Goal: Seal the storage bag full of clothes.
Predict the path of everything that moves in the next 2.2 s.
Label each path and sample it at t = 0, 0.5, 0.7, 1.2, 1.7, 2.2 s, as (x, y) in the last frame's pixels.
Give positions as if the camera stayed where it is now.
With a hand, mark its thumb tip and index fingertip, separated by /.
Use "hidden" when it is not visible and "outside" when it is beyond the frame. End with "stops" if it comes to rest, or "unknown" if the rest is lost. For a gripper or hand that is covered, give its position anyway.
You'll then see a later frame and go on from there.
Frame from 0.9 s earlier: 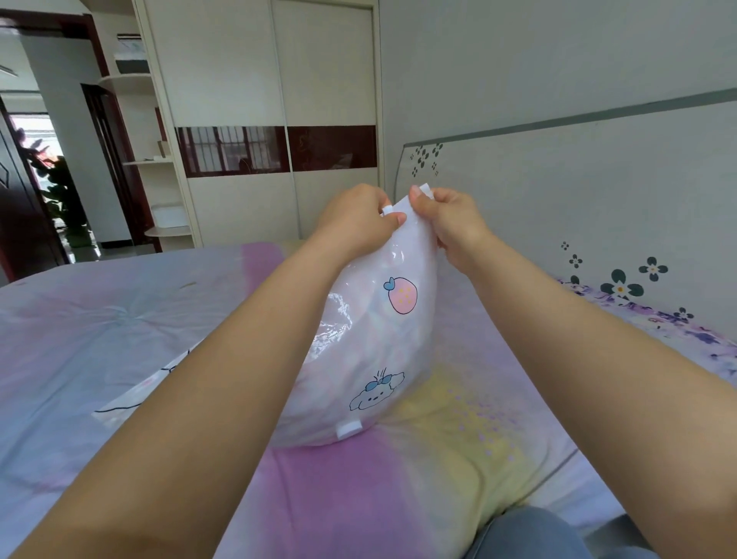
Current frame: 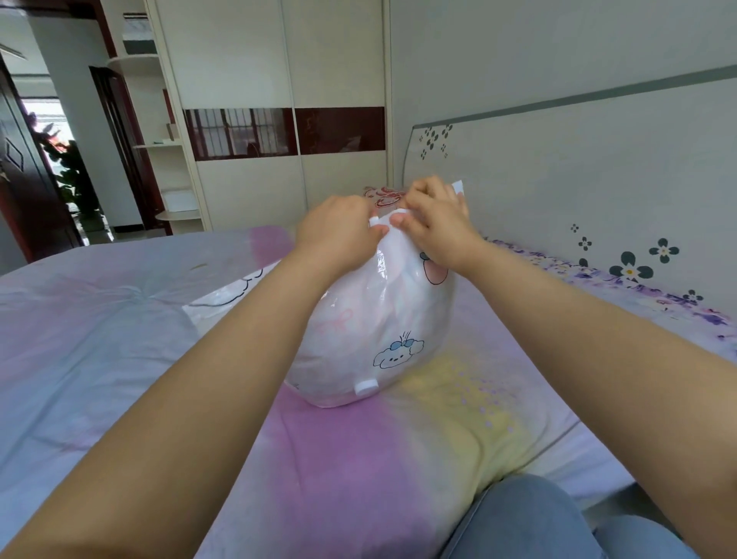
plastic storage bag of clothes: (366, 305) (367, 302) (379, 306) (385, 313) (384, 316) (377, 344)
left hand: (384, 220)/(369, 220) (351, 235)/(339, 232) (372, 247)/(358, 246) (363, 270)/(340, 278) (354, 294)/(341, 295) (401, 420)/(400, 374)
right hand: (396, 212)/(401, 214) (399, 220)/(396, 218) (388, 244)/(394, 244) (407, 256)/(415, 261) (405, 271)/(412, 275) (446, 356)/(455, 339)

